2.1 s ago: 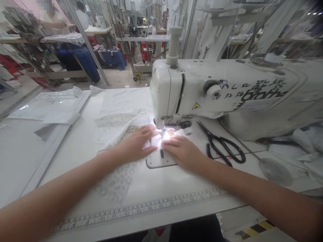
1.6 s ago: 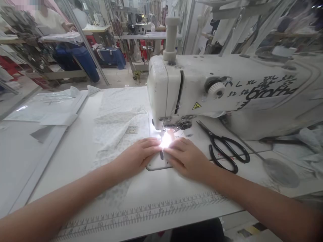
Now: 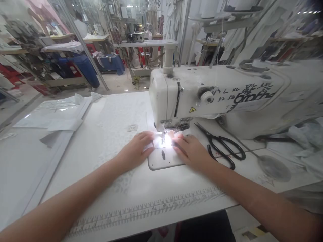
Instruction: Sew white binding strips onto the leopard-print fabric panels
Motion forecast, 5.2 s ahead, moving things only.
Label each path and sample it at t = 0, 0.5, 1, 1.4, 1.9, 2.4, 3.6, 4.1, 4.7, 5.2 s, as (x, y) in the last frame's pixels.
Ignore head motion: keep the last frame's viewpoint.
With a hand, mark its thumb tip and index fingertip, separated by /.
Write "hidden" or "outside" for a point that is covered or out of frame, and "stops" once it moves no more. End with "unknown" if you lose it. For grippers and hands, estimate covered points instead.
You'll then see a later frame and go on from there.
leopard-print fabric panel: (124, 133) (94, 160) (43, 194) (71, 164) (93, 151) (99, 149) (76, 154) (74, 151) (48, 183) (23, 241)
black scissors: (220, 144) (220, 144) (220, 144) (220, 144) (220, 144) (220, 144) (214, 148) (207, 162) (195, 187) outside
left hand: (153, 149)/(156, 143) (110, 190)/(120, 188) (98, 177)/(102, 159) (149, 151)/(149, 139) (155, 140)/(156, 138) (159, 149)/(164, 144) (157, 145)/(162, 142) (157, 136)/(161, 131) (131, 173)/(136, 176) outside
right hand: (176, 147)/(172, 144) (149, 168)/(143, 159) outside/(87, 213) (165, 188)/(158, 167) (173, 165)/(167, 151) (171, 163)/(166, 147) (214, 156)/(212, 146) unknown

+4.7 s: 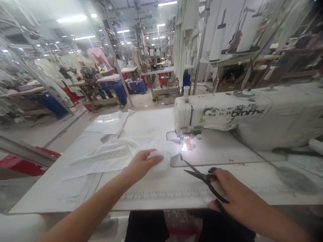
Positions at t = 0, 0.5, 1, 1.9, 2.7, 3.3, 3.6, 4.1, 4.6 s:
leopard-print fabric panel: (124, 153) (121, 172) (130, 172) (131, 173) (132, 174) (129, 178) (127, 183) (123, 207) outside
black scissors: (208, 180) (189, 202) (203, 204) (202, 206) (220, 206) (255, 174) stops
left hand: (163, 156)/(164, 161) (166, 191)/(168, 193) (165, 192)/(164, 193) (171, 199)/(168, 197) (163, 205)/(167, 195) (168, 204)/(168, 180) (165, 209)/(175, 206) outside outside
right hand: (208, 200)/(210, 182) (187, 225)/(199, 212) (203, 221)/(215, 212) (204, 227)/(211, 210) (213, 211)/(232, 214) (180, 213)/(179, 203) (177, 221)/(182, 221) (184, 241)/(186, 240) outside

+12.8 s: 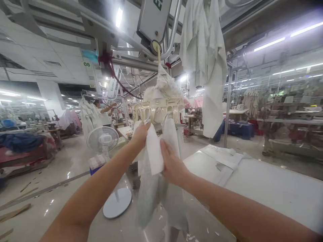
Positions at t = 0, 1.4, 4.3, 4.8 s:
leopard-print fabric panel: (150, 168) (157, 166) hidden hidden

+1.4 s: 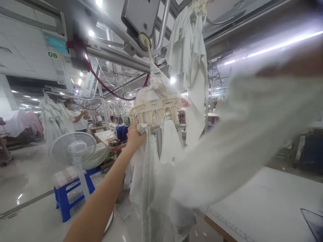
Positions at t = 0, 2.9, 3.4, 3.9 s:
leopard-print fabric panel: hidden outside outside (293, 218)

